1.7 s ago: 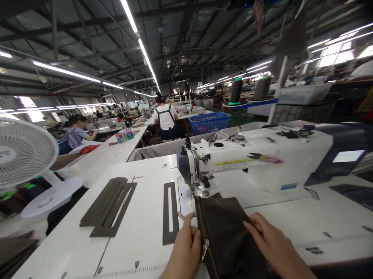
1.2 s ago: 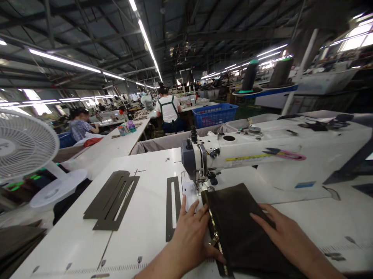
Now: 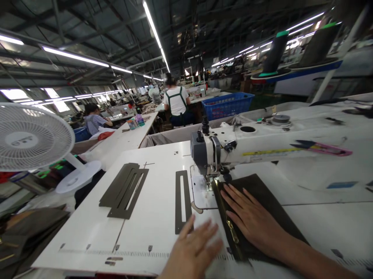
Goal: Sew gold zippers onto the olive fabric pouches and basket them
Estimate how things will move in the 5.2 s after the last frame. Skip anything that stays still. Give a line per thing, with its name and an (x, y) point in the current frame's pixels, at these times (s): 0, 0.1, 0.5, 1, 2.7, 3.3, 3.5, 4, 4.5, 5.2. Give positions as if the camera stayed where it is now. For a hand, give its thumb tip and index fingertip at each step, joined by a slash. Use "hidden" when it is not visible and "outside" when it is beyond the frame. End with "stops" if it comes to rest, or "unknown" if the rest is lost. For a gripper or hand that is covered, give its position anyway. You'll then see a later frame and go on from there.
olive fabric pouch with gold zipper: (254, 217) (253, 219) (247, 217) (249, 223) (255, 211) (250, 207) (248, 202) (244, 193) (245, 193) (248, 202)
olive slotted zipper facing strip: (183, 201) (184, 201) (198, 226) (205, 224) (212, 210) (218, 214) (217, 210) (218, 203) (218, 204) (221, 212)
left hand: (224, 277)/(227, 241) (204, 266)/(192, 211) (188, 241)/(196, 229) (193, 210)/(202, 200) unknown
right hand: (227, 213)/(220, 194) (227, 218)/(219, 197) (223, 215)/(214, 197) (223, 218)/(214, 198) (217, 207)/(214, 190) (228, 218)/(212, 199) (226, 213)/(211, 196) (227, 205)/(211, 189) (228, 205)/(212, 187) (229, 203)/(213, 186)

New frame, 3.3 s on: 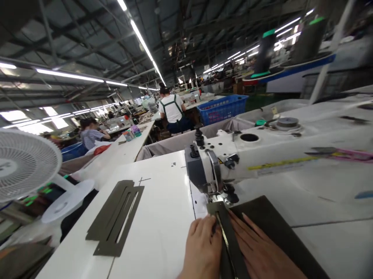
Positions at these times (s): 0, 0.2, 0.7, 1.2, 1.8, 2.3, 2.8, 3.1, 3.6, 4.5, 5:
olive fabric pouch with gold zipper: (267, 236) (263, 228) (256, 215) (258, 215) (264, 227) (264, 230) (262, 230) (260, 227) (267, 235) (259, 219) (252, 206)
olive slotted zipper facing strip: (227, 244) (227, 238) (226, 229) (227, 231) (231, 241) (231, 243) (229, 240) (228, 235) (230, 232) (226, 219) (222, 207)
left hand: (218, 232)/(221, 229) (216, 225)/(219, 224) (214, 215)/(218, 214) (214, 216)/(219, 212) (218, 218)/(220, 213) (215, 218)/(220, 211) (217, 216)/(220, 213) (214, 211)/(219, 211) (219, 238)/(225, 230) (219, 222)/(222, 221) (214, 212)/(218, 211)
right hand: (241, 251)/(218, 226) (238, 243)/(217, 221) (237, 231)/(216, 211) (238, 230)/(216, 209) (239, 230)/(217, 207) (237, 230)/(217, 208) (234, 227)/(216, 208) (232, 223)/(215, 205) outside/(232, 278) (244, 261)/(226, 254) (231, 232)/(219, 230)

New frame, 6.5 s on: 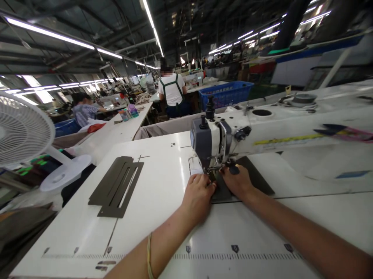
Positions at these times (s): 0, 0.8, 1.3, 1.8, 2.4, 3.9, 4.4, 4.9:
olive fabric pouch with gold zipper: (245, 178) (245, 175) (242, 169) (241, 169) (241, 169) (251, 185) (249, 193) (247, 200)
olive slotted zipper facing strip: (218, 183) (217, 178) (215, 174) (212, 175) (211, 175) (243, 178) (241, 176) (240, 174)
left hand: (212, 191)/(217, 187) (216, 190)/(219, 191) (210, 179)/(211, 183) (208, 181)/(210, 183) (209, 180)/(210, 183) (199, 173)/(204, 188) unknown
right hand: (219, 169)/(222, 173) (229, 193)/(221, 199) (223, 183)/(212, 181) (225, 185)/(213, 178) (223, 179)/(213, 179) unknown

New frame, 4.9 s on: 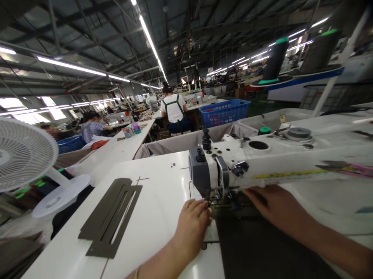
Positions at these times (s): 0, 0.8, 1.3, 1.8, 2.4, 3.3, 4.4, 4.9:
olive fabric pouch with gold zipper: (256, 242) (266, 245) (271, 256) (266, 251) (261, 239) (246, 218) (236, 252) (248, 254)
olive slotted zipper facing strip: (245, 208) (250, 198) (254, 202) (252, 199) (250, 197) (234, 215) (234, 231) (234, 217)
left hand: (210, 218)/(213, 213) (214, 215)/(216, 216) (215, 214)/(217, 214) (215, 210)/(215, 213) (214, 208)/(213, 212) (208, 219)/(213, 219) (223, 240)/(227, 233) (213, 215)/(218, 217)
right hand: (243, 198)/(240, 197) (225, 219)/(217, 210) (223, 220)/(215, 207) (222, 216)/(215, 206) (222, 215)/(211, 203) (261, 228)/(240, 215) unknown

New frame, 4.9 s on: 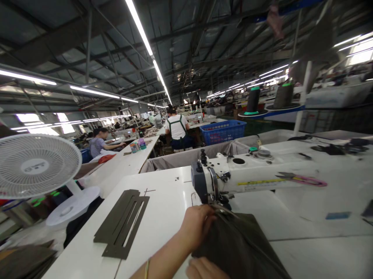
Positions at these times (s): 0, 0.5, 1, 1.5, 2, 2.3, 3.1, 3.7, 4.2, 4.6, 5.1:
olive fabric pouch with gold zipper: (239, 246) (243, 241) (245, 239) (246, 237) (251, 246) (249, 244) (250, 237) (245, 224) stops
olive slotted zipper facing strip: (228, 218) (219, 240) (221, 239) (222, 243) (227, 256) (227, 254) (227, 250) (223, 234) (222, 231) (221, 230) (219, 227)
left hand: (213, 217)/(217, 218) (214, 251)/(219, 256) (216, 240)/(218, 229) (210, 236)/(213, 223) (216, 230)/(222, 227) (216, 230)/(222, 227) (218, 240)/(223, 237) (215, 224)/(218, 224) (218, 227)/(221, 221) (217, 228)/(220, 223) (216, 239)/(221, 235)

